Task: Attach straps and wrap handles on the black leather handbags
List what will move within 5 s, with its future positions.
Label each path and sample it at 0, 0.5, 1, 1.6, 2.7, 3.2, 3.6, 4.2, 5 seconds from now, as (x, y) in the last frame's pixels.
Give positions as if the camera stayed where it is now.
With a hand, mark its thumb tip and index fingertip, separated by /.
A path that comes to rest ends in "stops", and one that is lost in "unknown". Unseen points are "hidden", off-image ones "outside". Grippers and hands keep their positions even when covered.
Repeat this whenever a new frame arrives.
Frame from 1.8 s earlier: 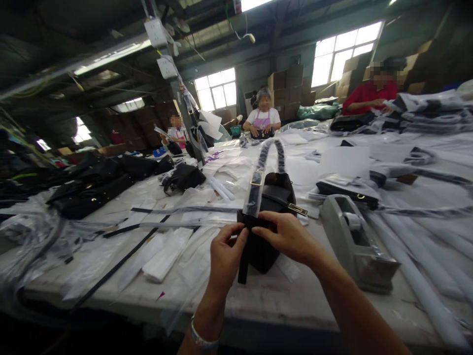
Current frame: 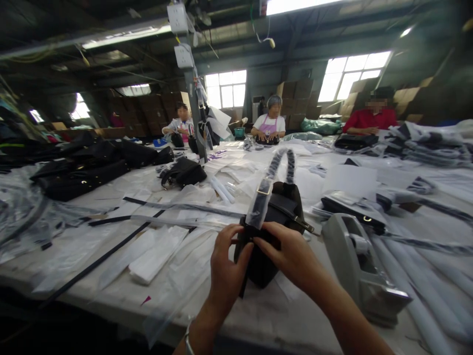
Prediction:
black leather handbag with wrapped handle: (272, 232) (283, 233) (281, 223) (289, 234) (282, 238) (284, 239) (284, 232) (284, 235) (286, 229)
clear plastic strap sleeve: (288, 289) (288, 289) (278, 277) (260, 321) (210, 337) (210, 319) outside outside (234, 280)
left hand: (250, 243)/(244, 228) (259, 244)/(245, 216) (261, 210)/(252, 194) (253, 266)/(252, 241) (217, 307)/(219, 315) (220, 289)/(221, 290) (214, 318)/(225, 310) (221, 323)/(227, 346) (236, 257)/(245, 257)
right hand: (259, 237)/(253, 228) (253, 232)/(252, 229) (284, 285)/(280, 275) (281, 321)/(277, 330) (239, 287)/(231, 295) (241, 288)/(233, 296) (249, 268)/(239, 269) (243, 272)/(234, 283) (251, 264)/(247, 259)

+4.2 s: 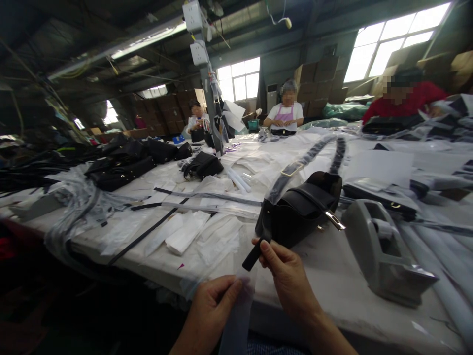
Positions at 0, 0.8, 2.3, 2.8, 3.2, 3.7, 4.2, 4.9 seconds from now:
black leather handbag with wrapped handle: (299, 211) (301, 209) (297, 204) (301, 206) (305, 206) (315, 202) (319, 214) (318, 214)
clear plastic strap sleeve: (238, 318) (253, 253) (258, 226) (258, 226) (256, 253) (274, 233) (285, 237) (283, 238)
left hand: (244, 281)/(249, 301) (255, 234)/(263, 236) (256, 225)/(261, 223) (260, 233)/(265, 226) (248, 275)/(251, 265) (280, 232)/(276, 234) (291, 242)/(280, 246) (289, 245)/(278, 249)
right hand: (261, 243)/(254, 253) (269, 240)/(264, 238) (261, 216)/(261, 232) (259, 218)/(262, 237) (266, 219)/(268, 240) (278, 219)/(280, 240) (426, 252)/(415, 254) (451, 270)/(435, 264)

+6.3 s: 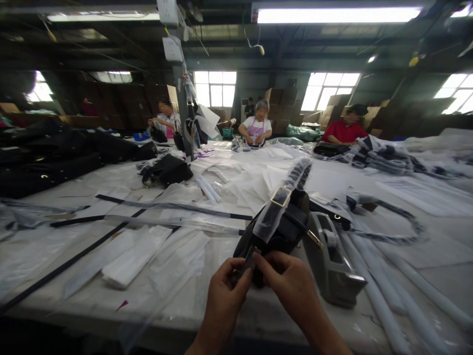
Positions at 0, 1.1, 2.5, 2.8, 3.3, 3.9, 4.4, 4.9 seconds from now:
black leather handbag with wrapped handle: (277, 232) (276, 227) (272, 230) (273, 232) (270, 243) (262, 208) (266, 244) (269, 242)
clear plastic strap sleeve: (247, 266) (249, 267) (250, 270) (246, 269) (252, 273) (198, 199) hidden hidden
left hand: (253, 267)/(250, 266) (251, 265)/(252, 279) (248, 267)/(249, 285) (248, 266)/(246, 286) (254, 271)/(257, 285) (213, 237)/(191, 212) (247, 284)/(251, 290) (247, 288)/(253, 305)
right hand: (255, 254)/(259, 272) (253, 258)/(248, 264) (256, 267)/(249, 267) (250, 257)/(255, 271) (298, 171)/(282, 175) (269, 62)/(274, 102) (270, 146)/(268, 143) (302, 278)/(293, 281)

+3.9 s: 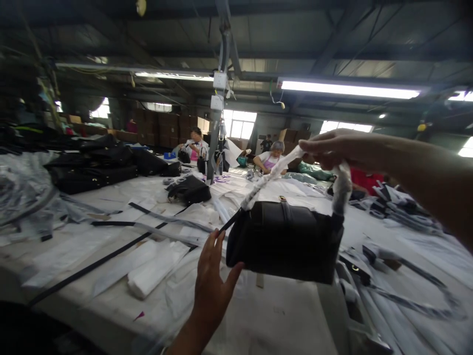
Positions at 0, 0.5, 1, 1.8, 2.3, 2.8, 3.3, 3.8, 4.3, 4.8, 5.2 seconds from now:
black leather handbag with wrapped handle: (285, 242) (286, 278) (287, 278) (291, 279) (295, 279) (292, 277) stops
clear plastic strap sleeve: hidden hidden hidden hidden hidden hidden hidden (195, 289) (226, 318) (224, 338) outside
left hand: (237, 261)/(222, 234) (265, 317)/(265, 327) (265, 319)/(268, 344) (234, 290)/(240, 275) (237, 348)/(242, 320) (219, 319)/(215, 318) outside (188, 307)/(187, 297) (236, 330)/(233, 312) (239, 320)/(234, 325) (228, 349)/(215, 347)
right hand: (301, 142)/(299, 160) (294, 191)/(291, 187) (320, 322)/(310, 326) (275, 316)/(264, 319) (265, 318)/(254, 334) (261, 313)/(249, 311) (259, 316)/(248, 320) (261, 317)/(250, 321) (256, 322)/(243, 318) (256, 322)/outside (258, 309)/(253, 328)

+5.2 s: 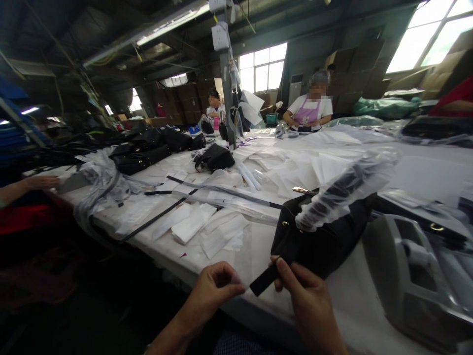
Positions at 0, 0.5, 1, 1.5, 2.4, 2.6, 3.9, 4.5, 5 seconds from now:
black leather handbag with wrapped handle: (324, 233) (325, 229) (326, 229) (325, 225) (323, 222) (323, 223) (328, 232) stops
clear plastic strap sleeve: (236, 294) (239, 291) (247, 304) (282, 263) (287, 248) stops
piece of clear tape: hidden hidden hidden hidden hidden hidden hidden outside (453, 341)
left hand: (247, 288)/(237, 285) (248, 289)/(242, 283) (263, 269)/(264, 272) (291, 235)/(292, 235) (282, 251)/(291, 246) (283, 254)/(291, 251) (301, 254)/(291, 252) (299, 253)/(288, 251) (301, 255)/(288, 248)
right hand: (277, 262)/(272, 276) (275, 255)/(269, 265) (277, 260)/(280, 282) (296, 249)/(290, 251) (292, 234)/(292, 261) (292, 238)/(286, 257) outside outside (459, 342)/(439, 343)

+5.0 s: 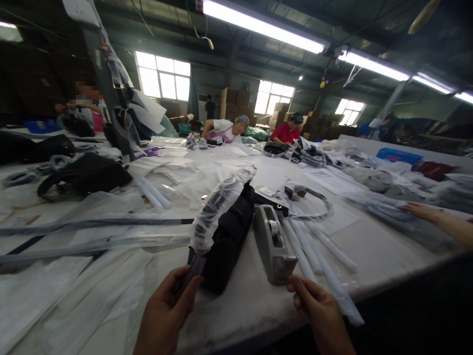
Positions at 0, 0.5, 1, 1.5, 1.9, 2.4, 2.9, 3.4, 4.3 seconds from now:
black leather handbag with wrapped handle: (225, 237) (223, 230) (220, 234) (222, 234) (221, 235) (218, 233) (219, 236) (216, 244) (203, 244)
clear plastic strap sleeve: (193, 271) (190, 278) (189, 280) (191, 279) (195, 284) (198, 284) (188, 293) (192, 286) hidden
piece of clear tape: (290, 277) (197, 273) (196, 272) (197, 273) (199, 273) (201, 274) (194, 279) hidden hidden
left hand: (203, 276)/(195, 270) (199, 276)/(200, 269) (196, 280)/(197, 274) (194, 281)/(197, 278) (195, 279)/(196, 300) (197, 282)/(197, 311) (186, 285)/(194, 296) (194, 285)/(199, 301) (116, 266)/(95, 233)
right hand: (291, 277)/(286, 282) (197, 274)/(199, 291) (199, 274)/(198, 286) (202, 274)/(201, 282) (202, 271)/(197, 277) (200, 273)/(192, 282) (200, 270)/(176, 279) (229, 260)/(228, 247) (209, 30)/(215, 94)

